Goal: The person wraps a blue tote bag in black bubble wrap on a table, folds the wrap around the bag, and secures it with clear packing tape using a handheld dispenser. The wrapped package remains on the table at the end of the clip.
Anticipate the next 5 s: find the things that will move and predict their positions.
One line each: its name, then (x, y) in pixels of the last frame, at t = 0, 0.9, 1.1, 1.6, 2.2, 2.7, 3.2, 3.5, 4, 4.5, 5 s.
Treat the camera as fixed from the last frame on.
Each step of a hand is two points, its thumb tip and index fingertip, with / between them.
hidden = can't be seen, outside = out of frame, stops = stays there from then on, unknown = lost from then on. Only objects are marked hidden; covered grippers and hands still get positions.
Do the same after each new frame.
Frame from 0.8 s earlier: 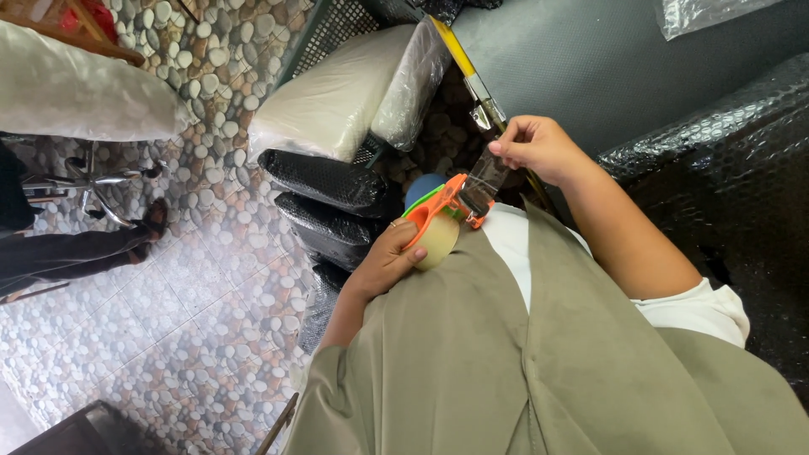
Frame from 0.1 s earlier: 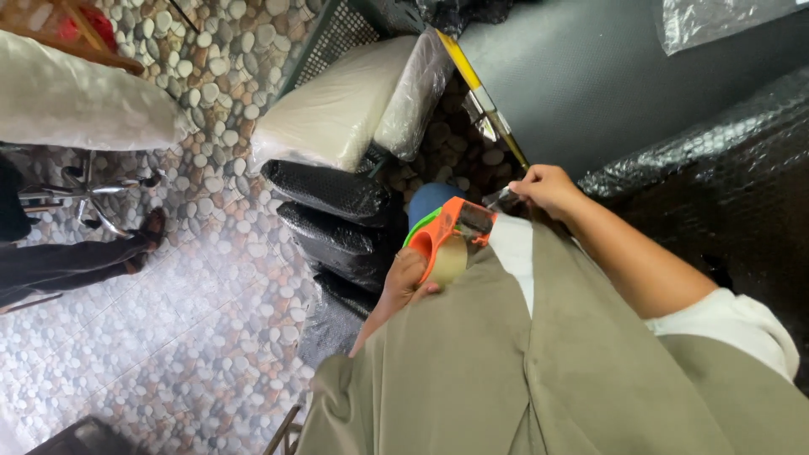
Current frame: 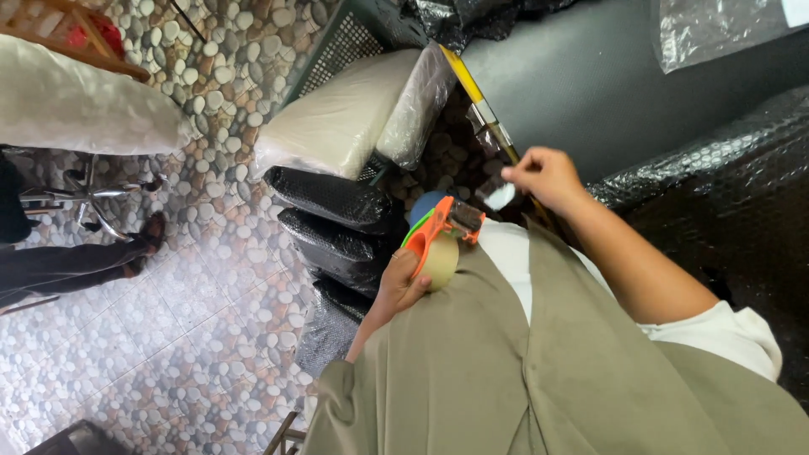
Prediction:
orange and green tape dispenser with tape roll: (439, 239) (420, 219) (436, 207) (478, 202) (481, 213) (489, 207) (495, 224) (490, 232) (464, 215) (465, 211) (476, 202)
strip of clear tape: (498, 193) (479, 89) hidden hidden hidden hidden hidden hidden hidden hidden hidden
strip of clear tape: hidden hidden hidden hidden hidden hidden (550, 178) (523, 208) (502, 171) (517, 162) hidden
left hand: (429, 278)/(416, 281) (407, 248)/(399, 261) (422, 236)/(420, 245) (474, 229)/(459, 238) (488, 226)/(467, 243) (500, 245)/(469, 237) (487, 257)/(454, 258) (482, 264)/(451, 266) (453, 245)/(442, 254) (459, 239)/(454, 242) (476, 235)/(459, 236)
right hand: (504, 174)/(516, 175) (479, 64)/(485, 48) (461, 164)/(460, 135) (512, 184)/(518, 175) (523, 212)/(530, 207) (557, 193)/(568, 188) (568, 150)/(579, 149) (517, 196)/(523, 196) (511, 160)/(522, 157) (519, 156)/(554, 124) (506, 179)/(517, 175)

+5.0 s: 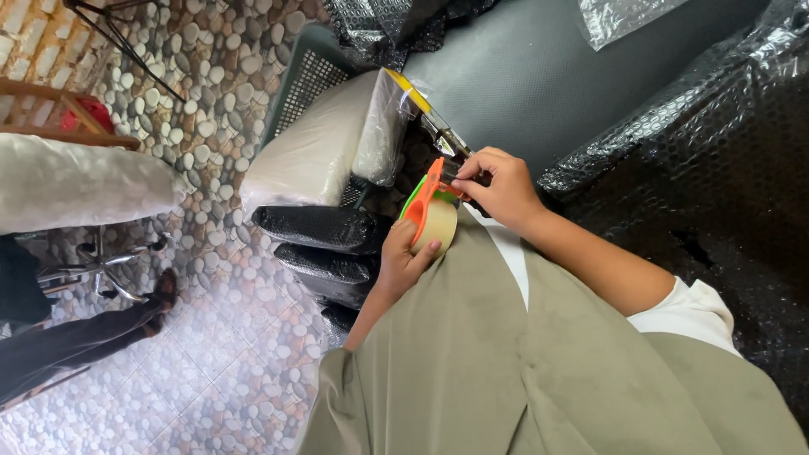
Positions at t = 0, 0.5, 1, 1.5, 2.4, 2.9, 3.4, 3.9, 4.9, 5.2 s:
orange and green tape dispenser with tape roll: (432, 210) (426, 210) (426, 212) (441, 239) (423, 235) (418, 232) (409, 229) (390, 198) (368, 189) (375, 196)
left hand: (437, 241)/(424, 245) (438, 226)/(412, 241) (433, 244)/(407, 250) (439, 274)/(418, 274) (417, 270)/(404, 272) (413, 265)/(401, 269) (416, 261)/(390, 267) (397, 224)/(364, 233) (343, 197)/(325, 187) (339, 210)/(327, 199)
right hand: (455, 183)/(463, 178) (459, 201)/(466, 196) (501, 171)/(517, 168) (470, 187)/(478, 183) (495, 189)/(504, 181) (459, 195)/(463, 161) (442, 209)/(443, 204) (430, 184)/(436, 181) (473, 176)/(482, 184) (446, 195)/(452, 207)

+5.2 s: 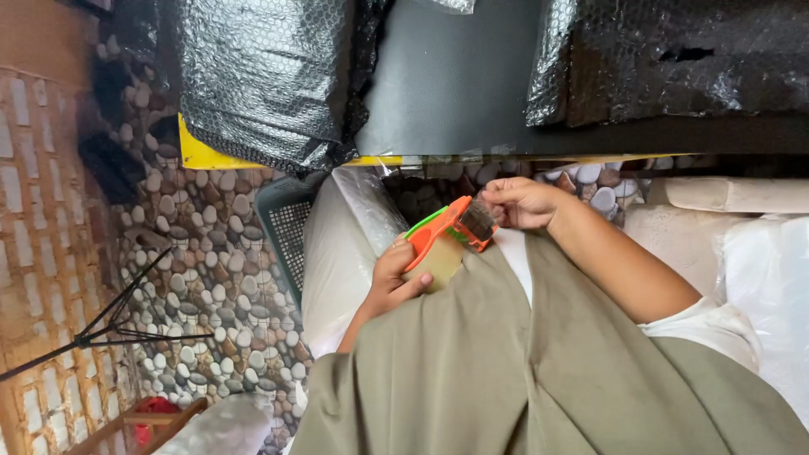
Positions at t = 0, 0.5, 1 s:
orange and green tape dispenser with tape roll: (444, 241) (446, 233) (459, 219)
left hand: (431, 276)/(411, 279) (433, 269)/(418, 270) (447, 256)/(427, 259)
right hand: (482, 195)/(495, 199) (482, 187)/(498, 189) (501, 143)/(514, 141)

